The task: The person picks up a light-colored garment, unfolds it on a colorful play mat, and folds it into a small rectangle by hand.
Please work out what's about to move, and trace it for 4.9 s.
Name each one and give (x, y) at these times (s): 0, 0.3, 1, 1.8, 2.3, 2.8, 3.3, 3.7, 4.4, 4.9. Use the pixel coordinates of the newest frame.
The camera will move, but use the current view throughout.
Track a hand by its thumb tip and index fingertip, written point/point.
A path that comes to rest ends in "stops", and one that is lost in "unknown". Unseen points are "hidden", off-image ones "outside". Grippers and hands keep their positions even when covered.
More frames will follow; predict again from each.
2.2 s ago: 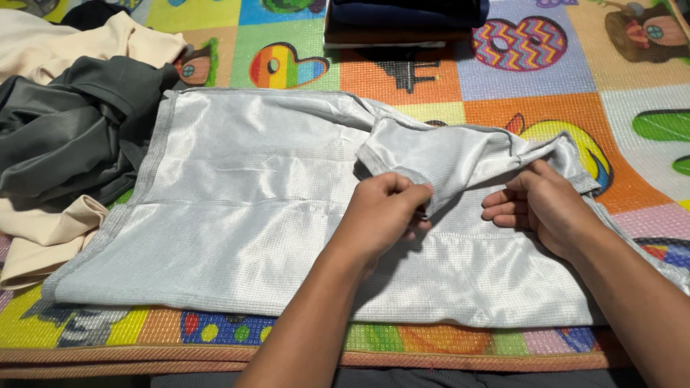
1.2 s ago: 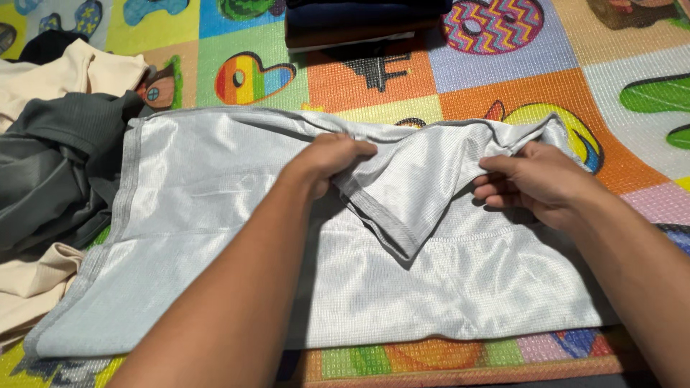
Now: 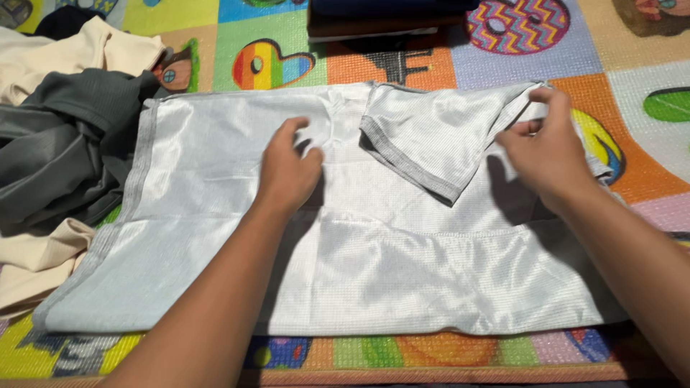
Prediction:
light silver-gray shirt: (340, 210) (338, 212) (327, 207) (341, 203) (333, 204) (336, 209) (334, 219) (338, 219) (332, 226) (329, 226)
left hand: (320, 153)/(310, 122) (276, 198)/(242, 168) (256, 192)/(233, 171) (223, 126)/(225, 79) (197, 90)/(187, 88) (171, 196)/(166, 180) (157, 223)/(154, 207) (153, 221)/(151, 216) (140, 227)/(142, 223) (141, 220)/(144, 222)
right hand: (500, 135)/(531, 94) (441, 202)/(454, 163) (466, 175)/(493, 134) (477, 114)/(475, 79) (492, 109)/(507, 89) (510, 168)/(519, 151) (483, 208)/(482, 177) (493, 205)/(492, 197) (400, 214)/(410, 203) (339, 191)/(351, 164)

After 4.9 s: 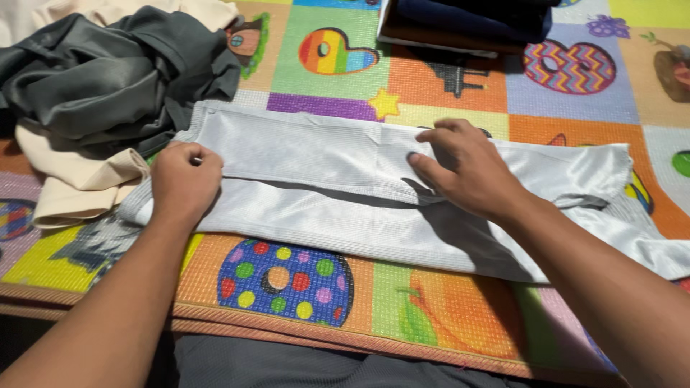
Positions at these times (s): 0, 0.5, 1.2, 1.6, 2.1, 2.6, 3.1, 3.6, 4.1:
light silver-gray shirt: (388, 196) (387, 196) (406, 195) (397, 196) (393, 196) (403, 201) stops
left hand: (211, 157)/(211, 161) (200, 162)/(205, 167) (440, 163)/(433, 131) (260, 152)/(231, 126) (387, 175)/(373, 146) (387, 180)/(370, 153) stops
right hand: (413, 161)/(421, 143) (468, 188)/(490, 158) (475, 183)/(494, 156) (473, 185)/(492, 157) (472, 187)/(491, 157) (598, 176)/(602, 176) (642, 163)/(636, 171) (625, 172)/(657, 143) (506, 178)/(519, 151)

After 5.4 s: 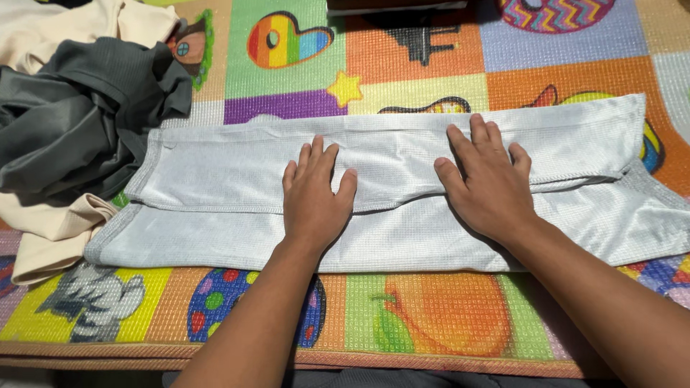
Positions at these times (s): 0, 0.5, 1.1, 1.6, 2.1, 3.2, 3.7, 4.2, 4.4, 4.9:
light silver-gray shirt: (383, 194) (385, 194) (383, 151) (377, 156) (371, 154) (380, 158) (371, 160) (398, 166) (445, 165) (475, 168)
left hand: (351, 175)/(331, 146) (351, 175)/(332, 147) (350, 134)/(336, 108) (281, 165)/(242, 135) (284, 166)/(239, 139) (232, 172)/(202, 151) (169, 168)/(138, 168) (206, 152)/(191, 156) (327, 140)/(311, 126) (517, 188)/(498, 175)
right hand: (442, 164)/(455, 127) (440, 164)/(455, 128) (440, 118)/(450, 83) (489, 134)/(503, 106) (377, 137)/(387, 104) (482, 174)/(490, 133) (482, 174)/(491, 133) (483, 174)/(491, 134) (490, 175)/(496, 141) (552, 133)/(519, 154)

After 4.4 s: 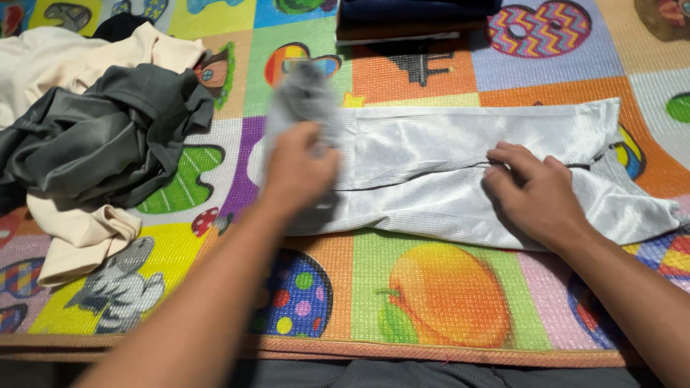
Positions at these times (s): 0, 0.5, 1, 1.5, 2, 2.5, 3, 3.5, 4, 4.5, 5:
light silver-gray shirt: (442, 172) (469, 176) (465, 173) (377, 174) (398, 175) (396, 170) (397, 173) (400, 175) (399, 171) (402, 169) (408, 172)
left hand: (334, 150)/(320, 138) (508, 191)/(490, 181) (334, 173)/(315, 171) (254, 172)/(247, 175) (285, 189)/(279, 194) (295, 194)/(282, 190) (314, 246)/(290, 168) (287, 214)/(285, 181) (289, 225)/(293, 178) (300, 213)/(292, 170) (291, 224)/(289, 203)
right hand: (483, 182)/(488, 152) (536, 143)/(509, 163) (488, 179)/(494, 171) (394, 173)/(409, 176) (507, 159)/(519, 169) (507, 173)/(524, 155) (441, 198)/(458, 164) (440, 197)/(460, 161) (407, 154)/(420, 120) (438, 146)/(455, 116) (440, 148)/(456, 117)

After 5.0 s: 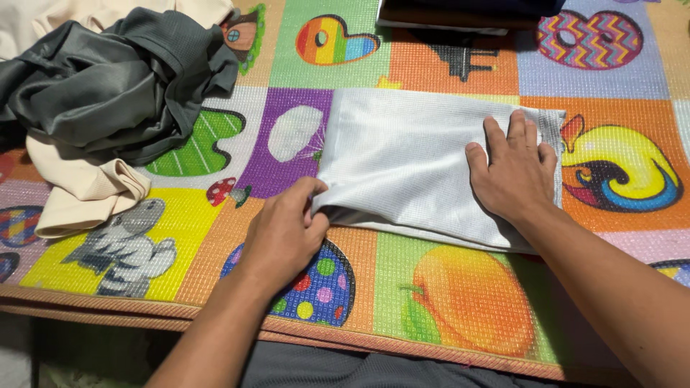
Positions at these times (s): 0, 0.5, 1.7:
left hand: (317, 207)/(316, 185) (334, 199)/(332, 180) (381, 125)/(353, 103)
right hand: (472, 149)/(491, 119) (454, 179)/(475, 139) (473, 139)/(480, 114)

